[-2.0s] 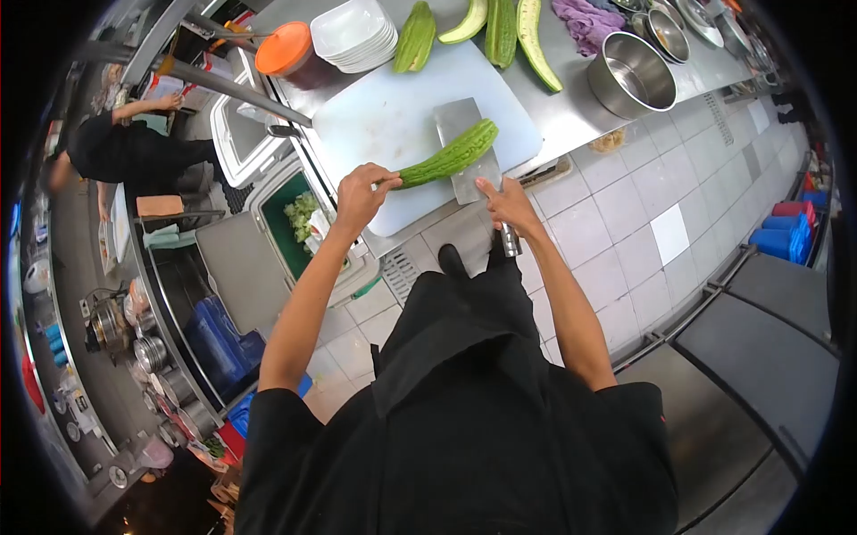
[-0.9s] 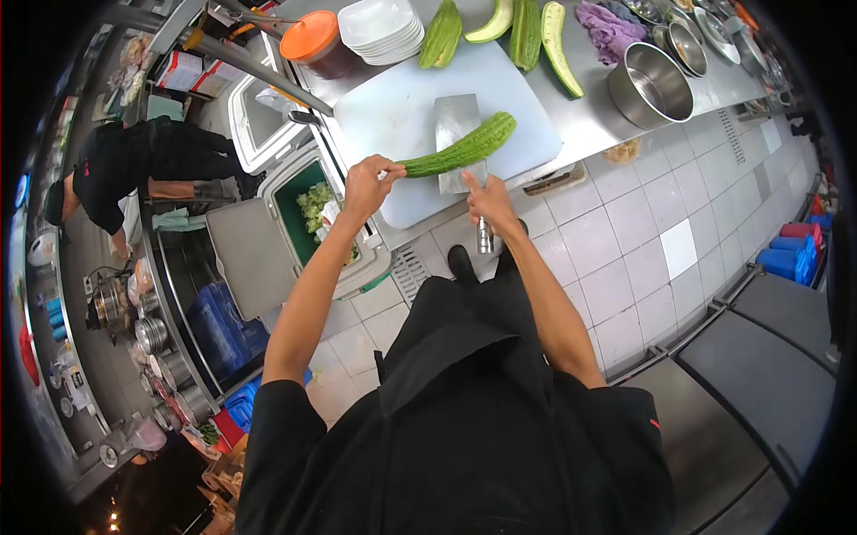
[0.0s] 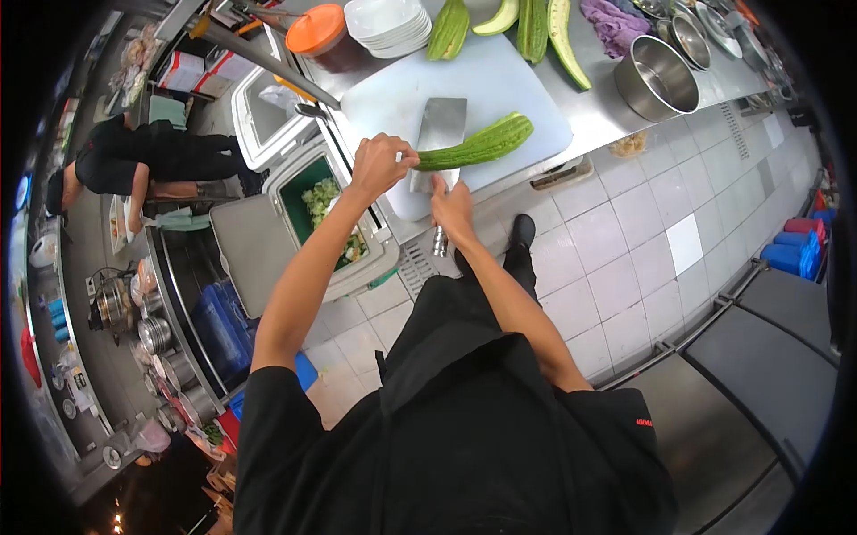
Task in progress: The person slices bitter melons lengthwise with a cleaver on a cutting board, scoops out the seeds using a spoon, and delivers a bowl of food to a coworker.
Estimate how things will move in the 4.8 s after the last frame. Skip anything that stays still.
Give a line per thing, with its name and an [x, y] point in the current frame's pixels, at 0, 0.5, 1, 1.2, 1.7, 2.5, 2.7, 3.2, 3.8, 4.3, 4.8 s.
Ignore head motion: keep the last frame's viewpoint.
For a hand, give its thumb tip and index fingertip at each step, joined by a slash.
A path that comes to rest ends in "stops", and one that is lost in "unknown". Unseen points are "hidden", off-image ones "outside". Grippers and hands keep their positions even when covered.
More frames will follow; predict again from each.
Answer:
steel cleaver: [439, 142] [447, 133] [460, 130] [461, 130] [451, 128] [600, 100] [581, 76] [379, 144] [364, 157] [358, 138] [302, 164]
long green bitter melon half: [477, 146] [483, 121] [463, 94] [463, 94] [457, 44] [491, 3] stops
small melon scrap: hidden hidden hidden hidden [455, 153] [587, 100] [568, 80] [338, 201] hidden hidden hidden
left hand: [420, 154]/[414, 151] [508, 115]/[486, 94] [476, 63]/[449, 60] [479, 64]/[446, 63] [482, 4]/[451, 12] [562, 8]/outside [544, 52]/[530, 52] [337, 197]/[345, 197] [317, 261]/[322, 259] [315, 252]/[318, 250] [267, 249]/[265, 248]
right hand: [435, 172]/[440, 189] [456, 162]/[464, 156] [467, 140]/[479, 129] [468, 143]/[480, 127] [483, 152]/[491, 139] [610, 122]/[610, 128] [597, 98]/[595, 105] [388, 168]/[396, 167] [341, 198]/[350, 183] [342, 159]/[350, 162] [264, 210]/[281, 185]

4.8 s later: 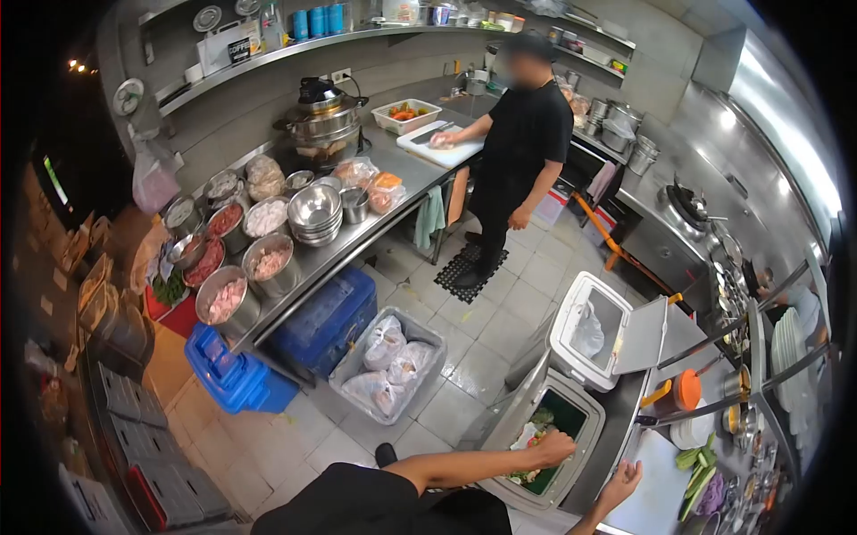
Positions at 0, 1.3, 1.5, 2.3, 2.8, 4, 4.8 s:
steel cleaver: [629, 448] [621, 474] stops
left hand: [562, 450]/[563, 447] [517, 300]/[518, 295] [574, 254]/[574, 252] [583, 114]/[579, 109] [540, 46]/[533, 42] outside outside
right hand: [625, 460]/[637, 460] [574, 340]/[586, 344] [596, 270]/[600, 275] [604, 151]/[604, 152] [569, 113]/[567, 112] outside outside

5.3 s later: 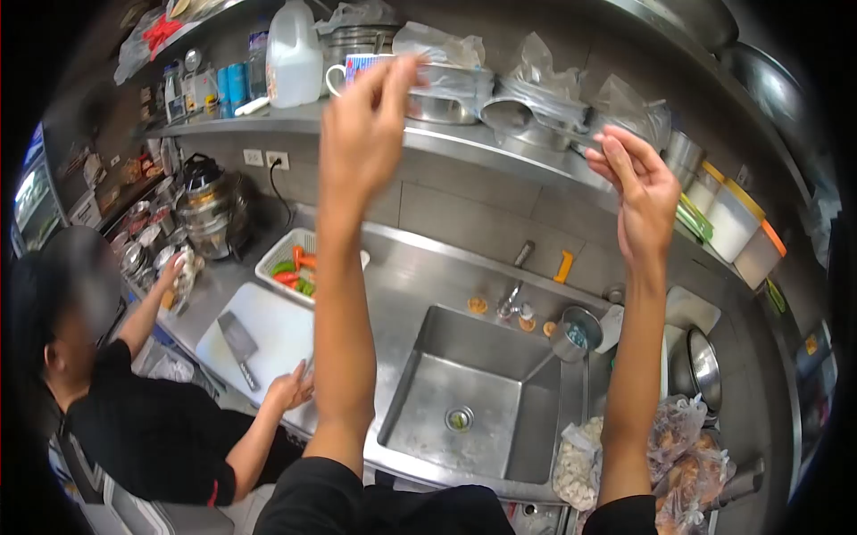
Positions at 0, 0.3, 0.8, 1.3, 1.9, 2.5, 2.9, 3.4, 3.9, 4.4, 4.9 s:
metal spoon: [538, 126] [506, 336] outside [97, 500] [73, 406] [67, 324] [50, 294] [67, 315] hidden hidden hidden
left hand: [406, 54]/[422, 54] [426, 376]/[422, 334] outside unknown
right hand: [608, 135]/[602, 126] [605, 352]/[604, 330] outside [105, 505]/[111, 516] [73, 402]/[76, 408] [67, 320]/[71, 324] [53, 290]/[54, 291] [67, 315]/[71, 314] [93, 368]/[96, 368] [83, 382]/[86, 383] [69, 429]/[71, 429]

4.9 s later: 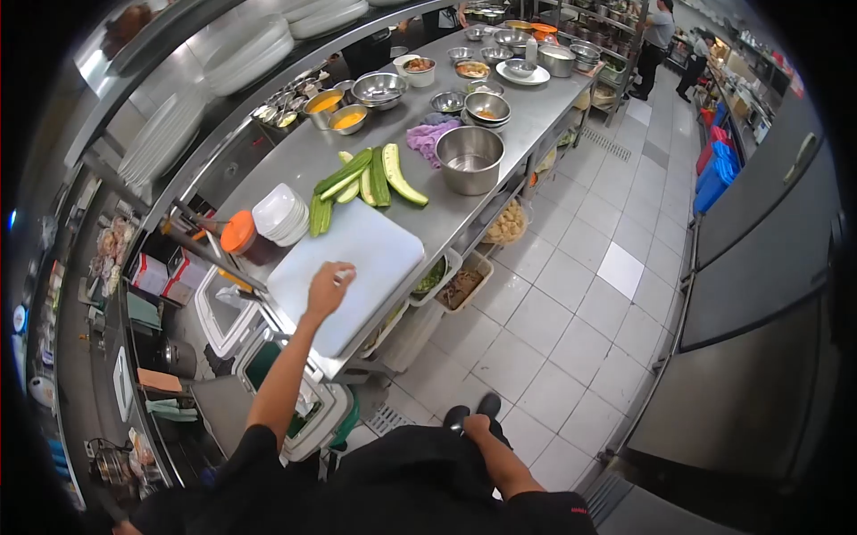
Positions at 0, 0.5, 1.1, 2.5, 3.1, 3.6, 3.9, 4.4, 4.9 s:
metal spoon: hidden hidden [489, 264] hidden [315, 244] [312, 253] stops
long green bitter melon half: [344, 171] [356, 160] [331, 152] [336, 268] [321, 270] [319, 273] [319, 274] [327, 272] [325, 270]
left hand: [354, 272]/[351, 266] [354, 163]/[349, 156] [333, 152]/[319, 140] [245, 276]/[233, 279] [329, 294]/[307, 291] [300, 288]/[317, 290] [294, 295]/[311, 284] [309, 288]/[316, 282] [308, 286]/[315, 281]
right hand: [466, 424]/[468, 425] [450, 370]/[452, 370] [490, 261]/[500, 276] [336, 283]/[350, 265] [318, 240]/[326, 238] [318, 248]/[316, 246] [312, 246]/[313, 244] [314, 244]/[317, 243] [315, 253]/[318, 253]

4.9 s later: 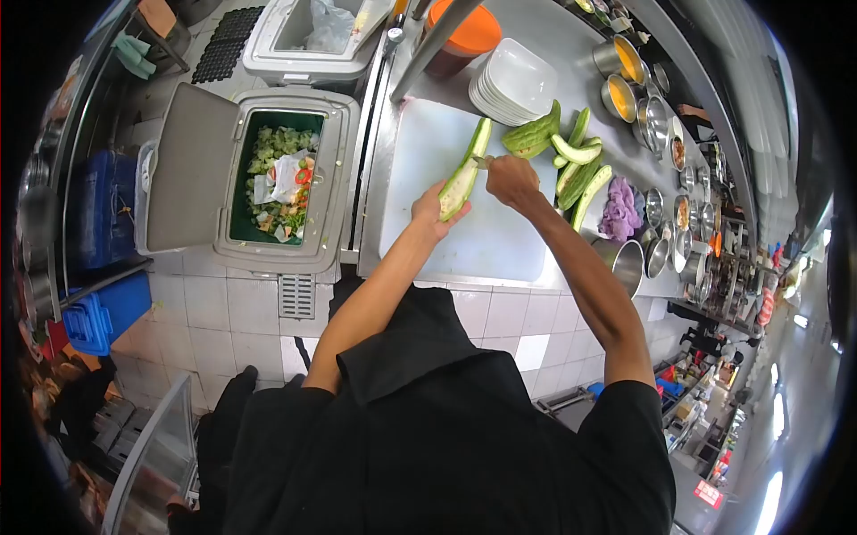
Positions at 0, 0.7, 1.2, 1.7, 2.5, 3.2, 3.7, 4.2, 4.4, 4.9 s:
metal spoon: [482, 162] [485, 151] [487, 156] [463, 198] [331, 137] [498, 179] [486, 166] [481, 157] [478, 161] [468, 173]
clump of pale melon pith and seeds: hidden [451, 199] [451, 198] [454, 205] [304, 144] hidden hidden hidden hidden hidden
left hand: [443, 177]/[451, 178] [445, 176]/[458, 175] [444, 173]/[456, 173] [445, 171]/[452, 174] [415, 169]/[447, 174] [438, 178]/[432, 170] [438, 192]/[418, 169] [439, 160]/[453, 174] [436, 160]/[453, 168] [438, 169]/[449, 167]
right hand: [493, 174]/[492, 172] [497, 159]/[497, 158] [490, 160]/[492, 160] [475, 210]/[478, 209] [359, 147]/[359, 141] [500, 190]/[497, 181] [501, 170]/[497, 164] [491, 171]/[491, 162] [488, 170]/[488, 170] [480, 183]/[481, 184]

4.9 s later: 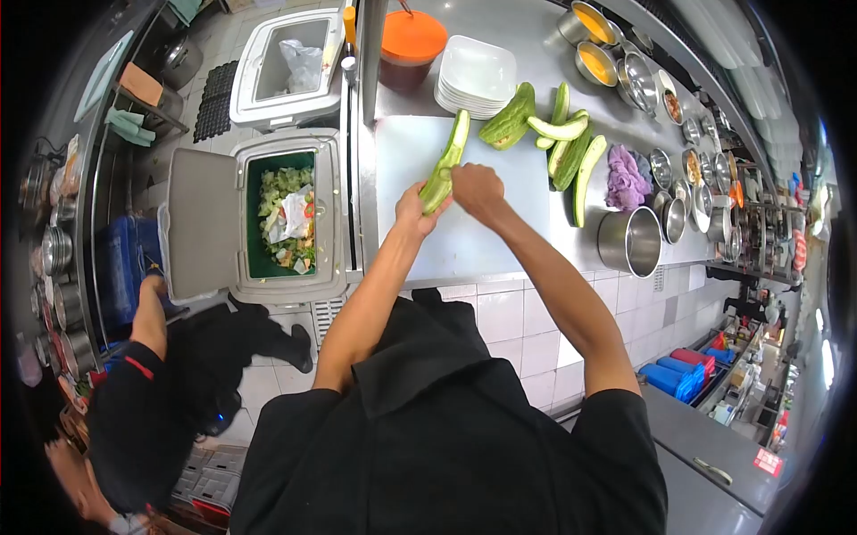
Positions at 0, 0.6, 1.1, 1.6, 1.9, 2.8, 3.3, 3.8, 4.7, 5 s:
metal spoon: [447, 175] [440, 202] [435, 216] [327, 224] [374, 216] [452, 188] [407, 185] [395, 211] [405, 220] [404, 213]
long green bitter melon half: [447, 163] [448, 162] [449, 164] [439, 172] [439, 172] [418, 180] [409, 175] [415, 174] [424, 170] [421, 181]
pale green lump of melon pith: hidden [430, 207] [430, 213] [310, 209] [240, 217] stops
left hand: [422, 178]/[432, 174] [423, 175]/[438, 172] [422, 178]/[439, 172] [312, 206]/[288, 179] [290, 167]/[264, 160] [421, 234]/[388, 201] [367, 192]/[388, 183] [379, 191]/[393, 183] [378, 181]/[405, 178] [353, 203]/[372, 202]
right hand: [460, 182]/[463, 182] [451, 205]/[457, 204] [446, 223]/[449, 225] [342, 230]/[338, 237] [387, 232]/[387, 237] [467, 195]/[465, 186] [418, 185]/[423, 188] [406, 214]/[411, 209] [422, 231]/[423, 229] [403, 215]/[408, 219]

